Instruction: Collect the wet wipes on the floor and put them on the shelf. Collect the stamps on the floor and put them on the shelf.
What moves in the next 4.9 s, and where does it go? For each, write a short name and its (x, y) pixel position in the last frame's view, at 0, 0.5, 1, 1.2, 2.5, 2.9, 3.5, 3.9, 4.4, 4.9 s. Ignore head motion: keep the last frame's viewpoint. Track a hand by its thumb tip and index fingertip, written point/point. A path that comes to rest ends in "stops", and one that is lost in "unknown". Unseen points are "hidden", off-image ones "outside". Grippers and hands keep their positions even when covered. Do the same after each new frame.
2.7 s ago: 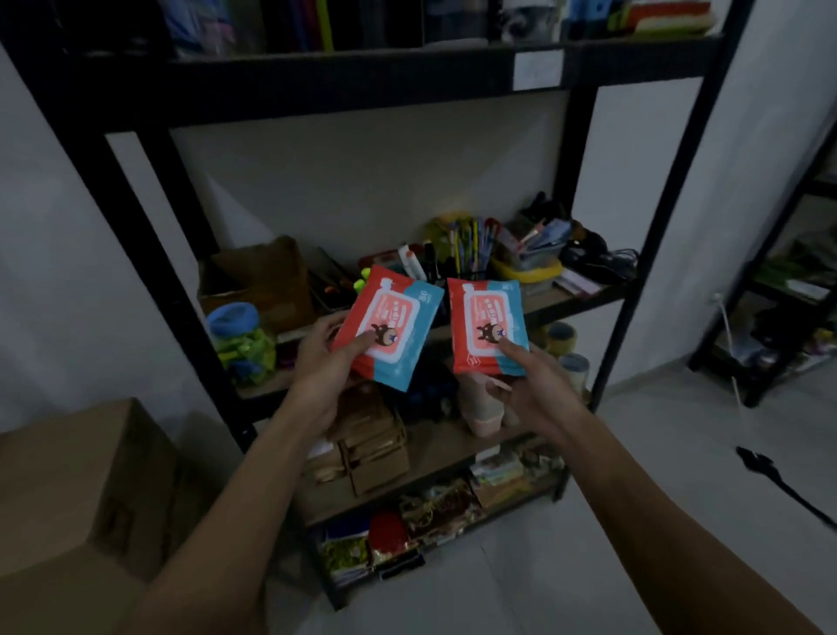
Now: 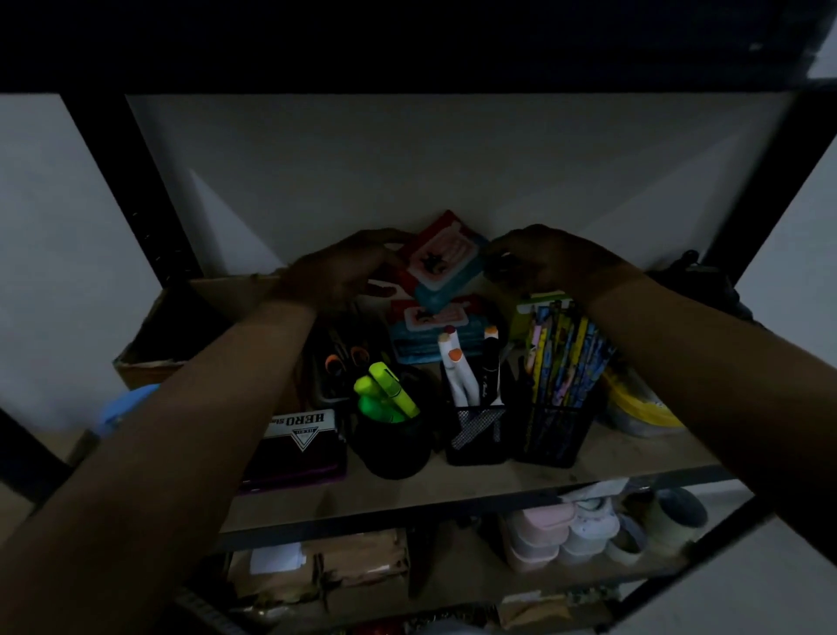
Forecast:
red and blue wet wipes pack: (439, 259) (436, 312) (442, 315) (442, 315) (442, 315) hidden hidden hidden hidden hidden
left hand: (408, 264)/(421, 242) (419, 290)/(401, 259) (436, 336)/(424, 342) (441, 332)/(420, 339) outside outside outside outside outside outside

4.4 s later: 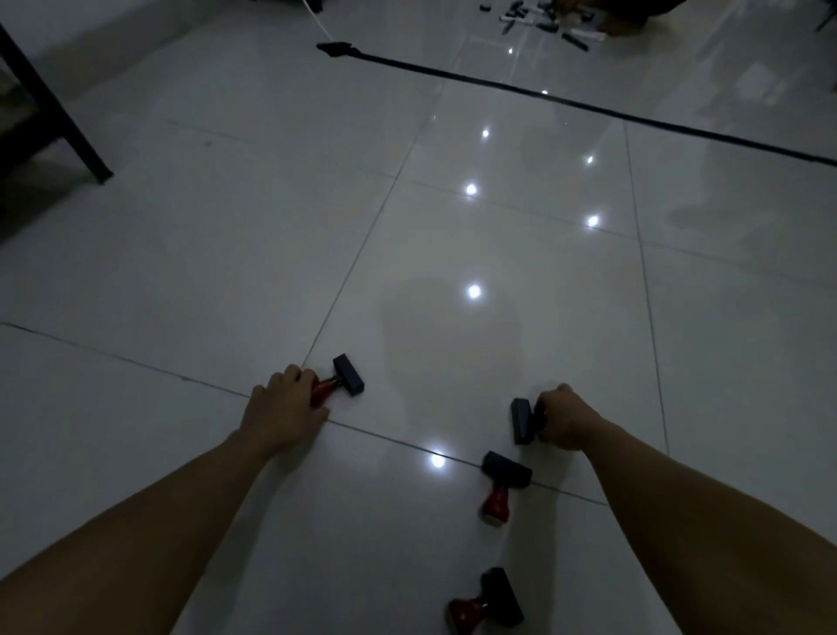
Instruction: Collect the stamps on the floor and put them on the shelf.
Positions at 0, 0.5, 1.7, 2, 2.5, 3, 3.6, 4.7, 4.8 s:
red-handled black stamp: (337, 380) (328, 359) hidden hidden hidden hidden hidden hidden hidden
red-handled black stamp: (528, 420) (501, 369) hidden hidden hidden hidden hidden hidden hidden
left hand: (329, 406)/(314, 381) (337, 365)/(326, 350) unknown
right hand: (538, 435)/(540, 413) (506, 383)/(510, 371) unknown

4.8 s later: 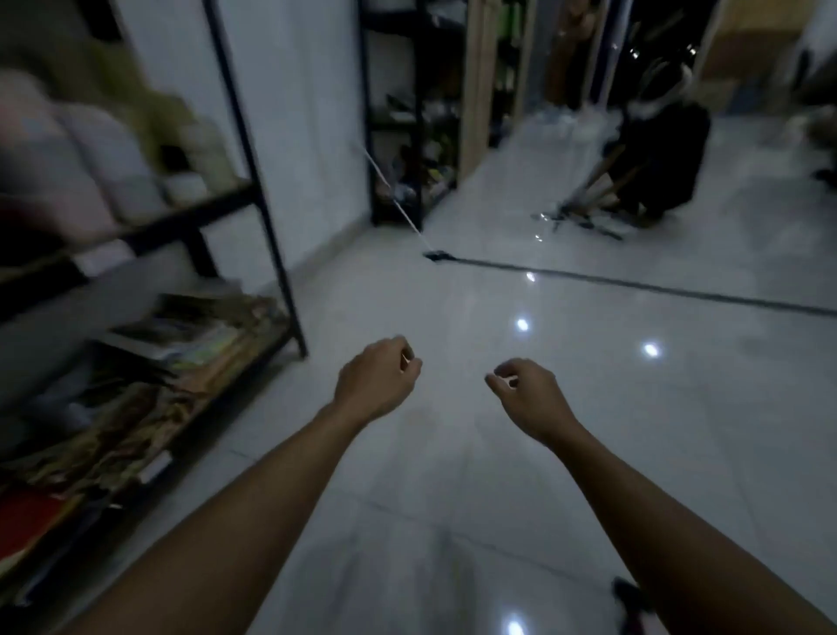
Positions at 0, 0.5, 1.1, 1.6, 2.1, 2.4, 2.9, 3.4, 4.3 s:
red-handled black stamp: (632, 604) (632, 604) outside (642, 577) (559, 416) (477, 236) (107, 104) (43, 225) (3, 263)
red-handled black stamp: hidden outside outside (616, 634) (466, 422) (314, 204) outside outside outside
left hand: (422, 362)/(414, 367) (588, 605)/(577, 597) outside outside/(592, 629) (466, 442)/(453, 425) (332, 298)/(324, 266) outside outside outside
right hand: (490, 381)/(498, 380) (658, 587)/(667, 602) outside/(671, 634) (646, 572)/(655, 576) (556, 446)/(556, 418) (484, 284)/(477, 261) (131, 148)/(137, 128) (38, 254)/(52, 233) outside/(10, 255)

